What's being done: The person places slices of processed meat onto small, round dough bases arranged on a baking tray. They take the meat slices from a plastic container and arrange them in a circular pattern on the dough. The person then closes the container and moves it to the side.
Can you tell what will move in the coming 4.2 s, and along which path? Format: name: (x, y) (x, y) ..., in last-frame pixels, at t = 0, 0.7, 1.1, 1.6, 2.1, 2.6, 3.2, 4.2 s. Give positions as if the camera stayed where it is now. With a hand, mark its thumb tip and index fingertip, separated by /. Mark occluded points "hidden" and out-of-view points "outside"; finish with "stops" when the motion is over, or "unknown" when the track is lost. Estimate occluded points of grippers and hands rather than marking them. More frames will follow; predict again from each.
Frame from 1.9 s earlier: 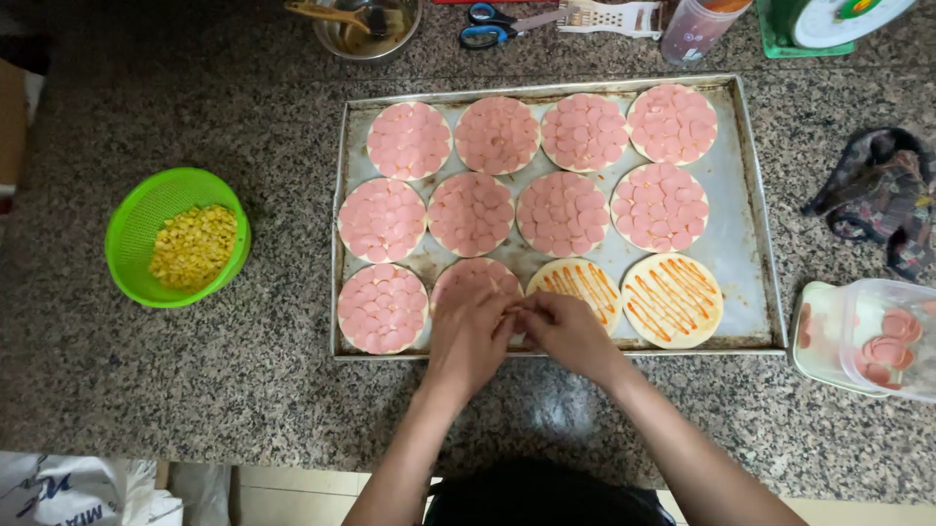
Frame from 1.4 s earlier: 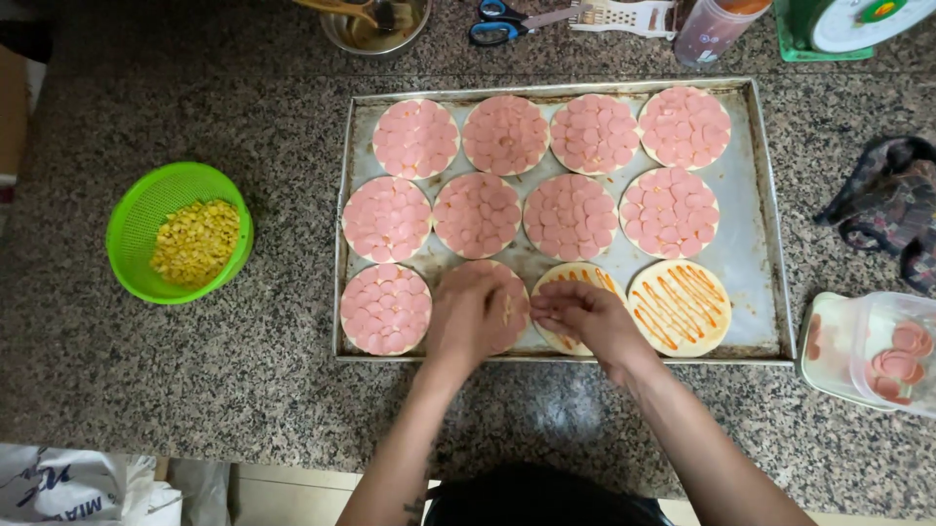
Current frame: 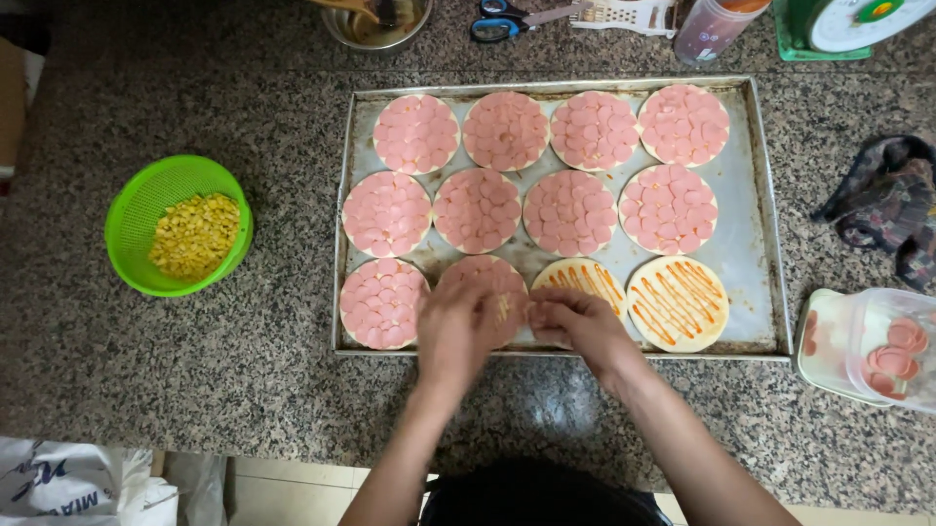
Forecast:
left hand: (500, 291)/(495, 290) (507, 300)/(491, 306) (502, 294)/(489, 302) (525, 305)/(522, 302) (452, 286)/(454, 285) (492, 291)/(486, 289) (494, 289)/(486, 284) (502, 309)/(492, 313)
right hand: (536, 304)/(531, 299) (544, 309)/(543, 292) (538, 308)/(535, 293) (518, 309)/(523, 291) (546, 296)/(537, 279) (544, 296)/(538, 293) (525, 308)/(524, 300) (543, 307)/(533, 308)

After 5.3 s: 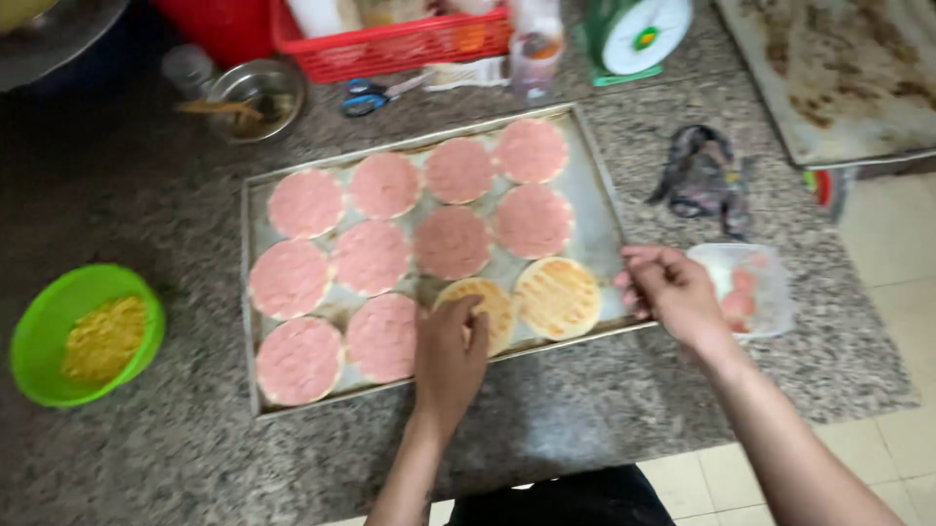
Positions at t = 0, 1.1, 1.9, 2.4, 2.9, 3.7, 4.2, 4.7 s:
handful of pink meat slices: (739, 300) hidden (715, 324) (739, 320) (716, 309) (739, 266) (635, 283) (529, 294)
left hand: (484, 313)/(484, 299) (689, 298)/(665, 256) (690, 309)/(659, 253) (696, 304)/(665, 250) (709, 275)/(679, 249) (744, 275)/(720, 263) (621, 278)/(616, 285) (431, 304)/(431, 316)
right hand: (635, 264)/(623, 256) (698, 322)/(686, 326) (710, 330)/(707, 334) (715, 321)/(713, 327) (710, 330)/(723, 323) (735, 249)/(713, 244) (623, 269)/(604, 267) (526, 279)/(515, 281)

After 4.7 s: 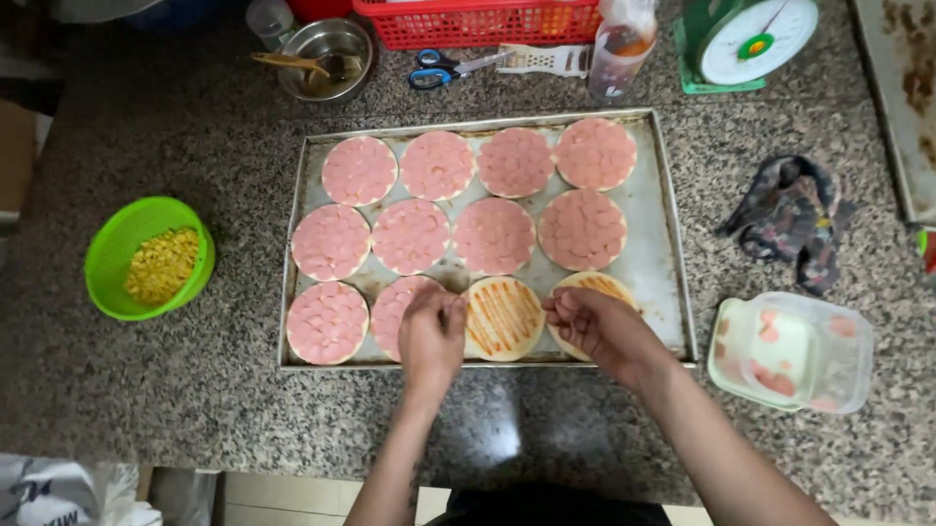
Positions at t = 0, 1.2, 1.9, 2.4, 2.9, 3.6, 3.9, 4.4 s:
handful of pink meat slices: (563, 311) (549, 303) (535, 309) (546, 310) (539, 309) (538, 312) stops
left hand: (460, 300)/(458, 311) (496, 283)/(488, 284) (490, 291)/(485, 291) (499, 302)/(490, 305) (507, 298)/(503, 292) (502, 300)/(494, 305) (494, 313)/(491, 318) (498, 318)/(489, 325)
right hand: (563, 294)/(551, 293) (551, 292)/(544, 291) (532, 294)/(529, 294) (545, 301)/(539, 296) (534, 294)/(533, 295) (535, 296)/(533, 298) (545, 303)/(541, 300) (537, 316)/(537, 310)

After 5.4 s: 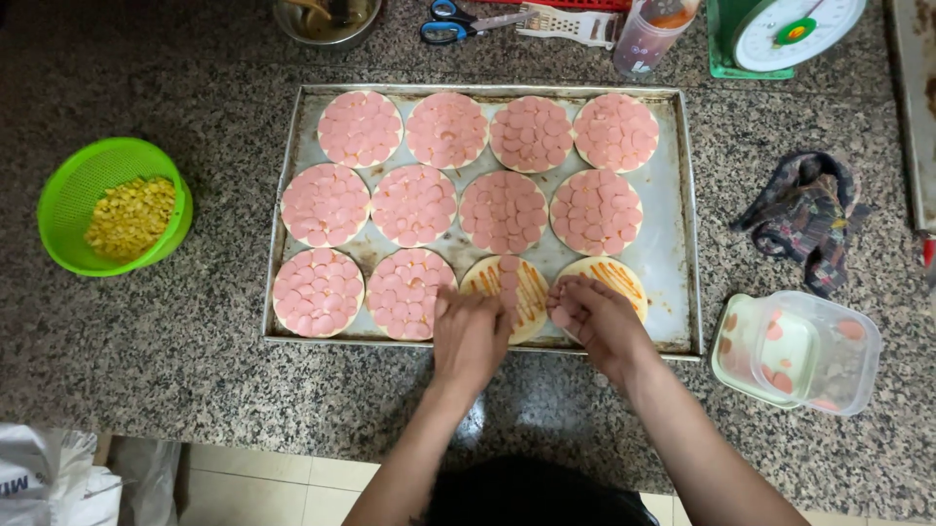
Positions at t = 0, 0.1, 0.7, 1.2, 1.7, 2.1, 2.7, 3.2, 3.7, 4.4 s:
handful of pink meat slices: (562, 305) (561, 304) (545, 305) (552, 304) (556, 321) (542, 313) (535, 293) (538, 288) (535, 287) hidden
left hand: (511, 318)/(500, 320) (507, 318)/(498, 320) (535, 314)/(533, 297) (511, 332)/(507, 340) (509, 334)/(498, 336) (522, 321)/(519, 313) (477, 264)/(474, 268) (492, 262)/(482, 264) (502, 267)/(497, 266) (497, 266)/(492, 268)
right hand: (564, 284)/(558, 281) (563, 287)/(559, 279) (543, 292)/(537, 279) (556, 294)/(553, 284) (554, 289)/(546, 303) (552, 275)/(529, 296) (535, 293)/(533, 277) (538, 284)/(535, 278) (528, 275)/(523, 271) (527, 276)/(508, 261)

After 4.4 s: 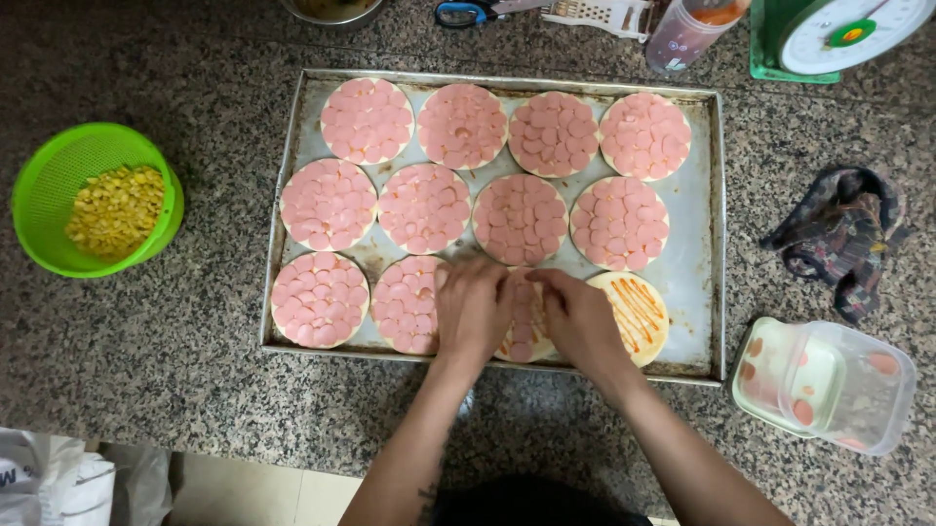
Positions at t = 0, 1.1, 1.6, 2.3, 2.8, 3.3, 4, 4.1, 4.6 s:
left hand: (514, 282)/(508, 284) (500, 276)/(489, 281) (500, 277)/(487, 280) (526, 302)/(532, 288) (522, 308)/(517, 298) (475, 297)/(471, 300) (496, 292)/(488, 293) (497, 289)/(487, 291) (490, 288)/(475, 291)
right hand: (545, 293)/(525, 276) (528, 304)/(512, 290) (527, 306)/(510, 282) (547, 267)/(528, 290) (521, 300)/(517, 291) (545, 287)/(537, 296) (533, 300)/(530, 289) stops

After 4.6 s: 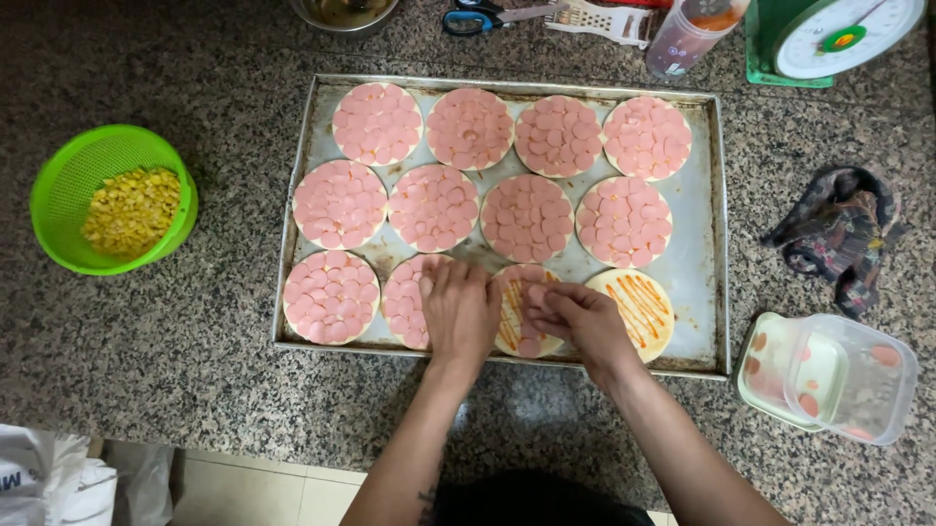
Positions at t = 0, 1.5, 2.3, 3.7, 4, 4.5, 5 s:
handful of pink meat slices: (538, 300) (531, 305) (530, 307) (539, 315) (540, 320) (535, 323) hidden
left hand: (498, 284)/(484, 287) (491, 301)/(475, 304) (496, 315)/(488, 322) (503, 335)/(492, 334) (502, 331)/(488, 332) (545, 311)/(546, 307) (504, 227)/(504, 229)
right hand: (543, 296)/(537, 290) (532, 305)/(528, 296) (534, 311)/(530, 293) (559, 304)/(540, 304) (548, 311)/(544, 313) (533, 310)/(530, 312) (566, 270)/(558, 271)

